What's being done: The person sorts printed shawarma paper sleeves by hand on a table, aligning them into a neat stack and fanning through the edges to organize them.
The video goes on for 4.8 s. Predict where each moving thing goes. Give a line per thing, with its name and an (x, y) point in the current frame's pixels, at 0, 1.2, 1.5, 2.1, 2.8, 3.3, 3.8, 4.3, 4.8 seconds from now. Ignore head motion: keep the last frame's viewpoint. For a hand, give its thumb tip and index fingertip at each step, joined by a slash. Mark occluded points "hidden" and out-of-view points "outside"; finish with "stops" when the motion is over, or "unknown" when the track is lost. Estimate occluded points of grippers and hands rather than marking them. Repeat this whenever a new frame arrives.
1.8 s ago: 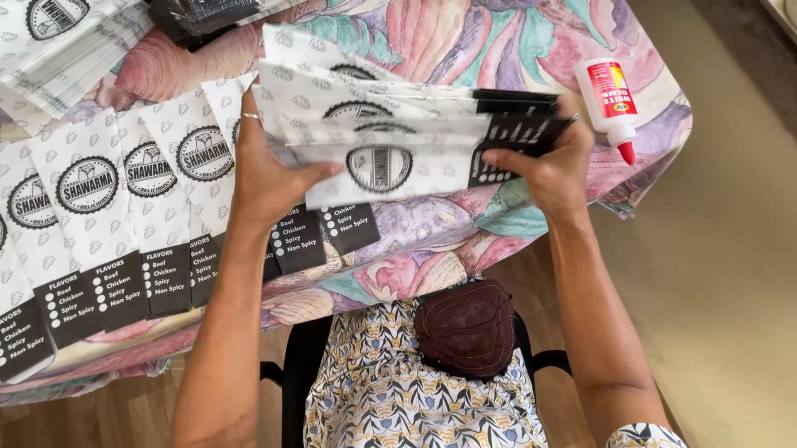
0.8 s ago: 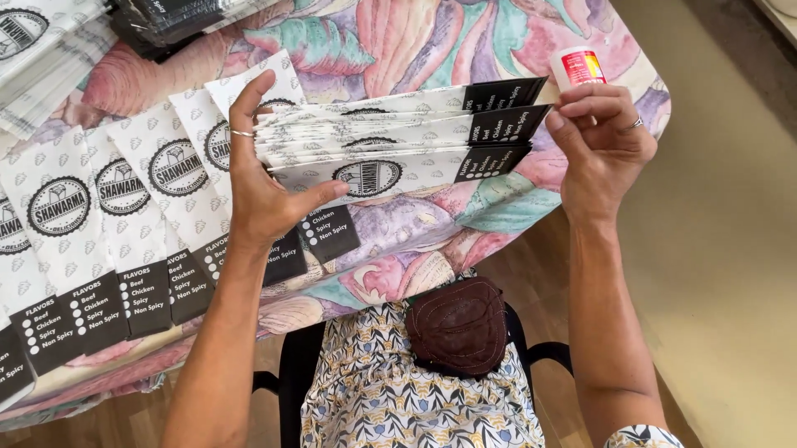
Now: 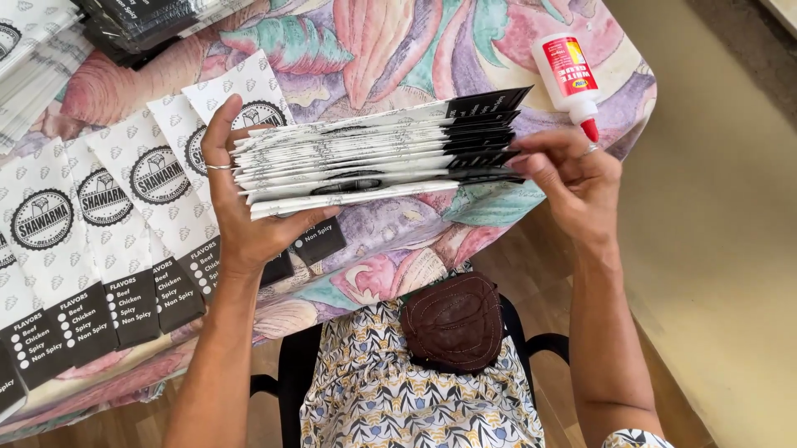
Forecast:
stack of shawarma paper sleeves: (380, 152) (381, 169) (384, 163) stops
left hand: (333, 209)/(230, 105) (331, 201)/(239, 105) (334, 198)/(243, 99) (338, 198)/(249, 96) (337, 200)/(249, 100) (339, 199)/(251, 99) (335, 201)/(250, 99) (334, 204)/(254, 94) (331, 200)/(256, 93)
right hand: (533, 147)/(527, 142) (519, 150)/(524, 139) (516, 151)/(524, 148) (527, 141)/(526, 138) (520, 138)/(521, 135) (512, 142)/(522, 141) (517, 130)/(532, 120) (523, 106)/(533, 109) (513, 130)/(537, 115)

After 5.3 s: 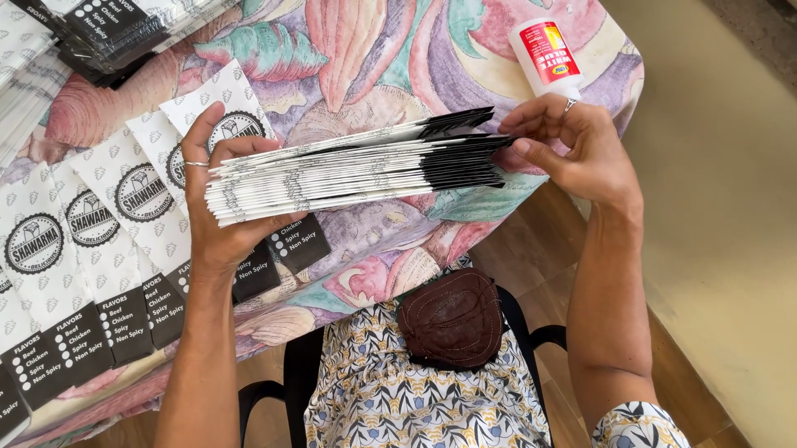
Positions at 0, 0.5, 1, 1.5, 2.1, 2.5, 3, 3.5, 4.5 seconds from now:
stack of shawarma paper sleeves: (355, 169) (357, 168) (359, 166) (368, 171) (370, 170) (368, 167) (366, 158) stops
left hand: (301, 213)/(220, 108) (303, 209)/(226, 108) (300, 183)/(251, 125) (312, 195)/(253, 115) (302, 194)/(251, 112) (299, 193)/(251, 108) (304, 182)/(261, 106) (277, 161)/(255, 109) (307, 180)/(262, 104)
right hand: (512, 146)/(510, 123) (515, 115)/(507, 99) (477, 200)/(486, 88) (524, 122)/(513, 99) (499, 120)/(502, 98) (484, 120)/(489, 97) (497, 105)/(482, 86) (516, 128)/(517, 123) (512, 126)/(515, 124)

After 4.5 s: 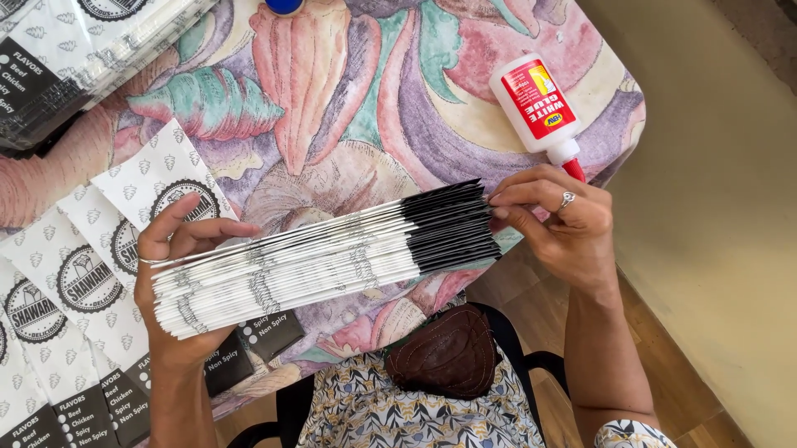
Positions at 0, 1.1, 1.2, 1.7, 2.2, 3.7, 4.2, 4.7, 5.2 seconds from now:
left hand: (258, 287)/(194, 203) (238, 270)/(195, 203) (251, 284)/(195, 203) (263, 291)/(192, 201) stops
right hand: (492, 201)/(495, 200) (493, 214)/(496, 214) (500, 208)/(502, 210) (493, 191)/(496, 191) (486, 205)/(491, 207) (489, 176)/(490, 179) (483, 188)/(485, 187) (495, 184)/(488, 176) (481, 182)/(487, 173)

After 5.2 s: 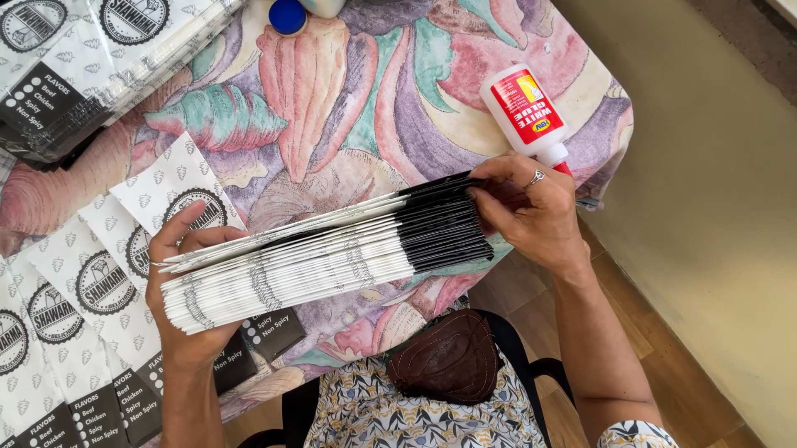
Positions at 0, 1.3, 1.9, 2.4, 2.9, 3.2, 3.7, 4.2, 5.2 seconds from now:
stack of shawarma paper sleeves: (325, 253) (327, 252) (327, 250) (327, 252) (326, 241) (331, 274) (508, 410) outside outside
left hand: (266, 290)/(198, 208) (269, 284)/(203, 209) (271, 283)/(204, 207) (272, 285)/(205, 211) (278, 272)/(215, 212) (255, 271)/(201, 230) outside/(413, 383) outside outside
right hand: (472, 186)/(476, 177) (478, 183)/(480, 176) (473, 184)/(475, 185) (457, 261)/(459, 162) (443, 240)/(466, 145) (471, 247)/(475, 217) (653, 428)/(670, 382) outside outside/(435, 432)

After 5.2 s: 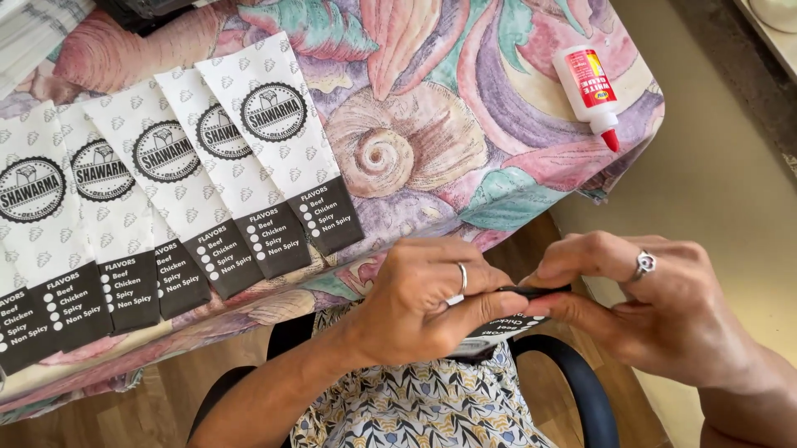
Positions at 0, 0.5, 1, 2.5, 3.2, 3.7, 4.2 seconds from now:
stack of shawarma paper sleeves: (498, 321) (492, 310) (547, 132) (416, 102) (429, 92) (420, 202) (463, 88)
left hand: (522, 301)/(511, 293) (526, 284)/(512, 273) (377, 236)/(335, 115) (372, 125)/(337, 51) (563, 147)/(552, 37) (467, 189)/(436, 210) outside/(459, 5)
right hand: (531, 311)/(544, 273) (538, 318)/(519, 233) (731, 95)/(750, 62) (453, 142)/(481, 50) (565, 129)/(587, 117) (579, 193)/(597, 163) (609, 82)/(592, 8)

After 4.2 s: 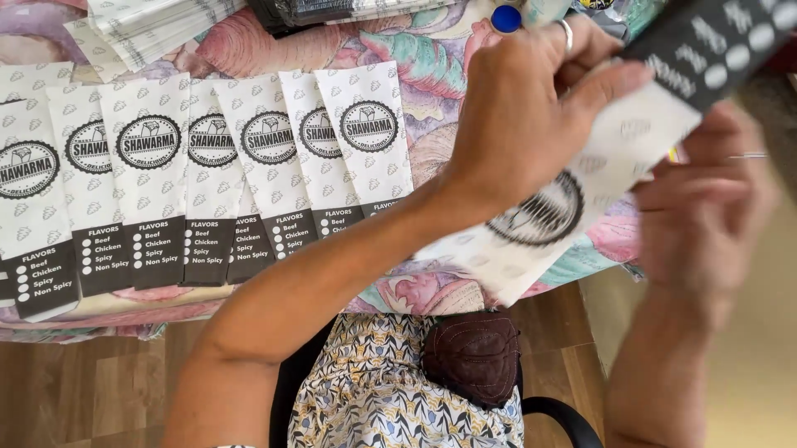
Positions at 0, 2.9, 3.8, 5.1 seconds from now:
stack of shawarma paper sleeves: (598, 156) (497, 25) (498, 54) (505, 82)
white and black shawarma sleeve: (372, 159) (372, 159) (376, 153) (455, 151)
left hand: (647, 76)/(614, 87) (422, 57)/(419, 4) (404, 229)/(396, 184) (460, 251)/(467, 224)
right hand: (718, 177)/(705, 107) (471, 89)/(481, 20) (491, 82)/(513, 8) (482, 240)/(479, 232)

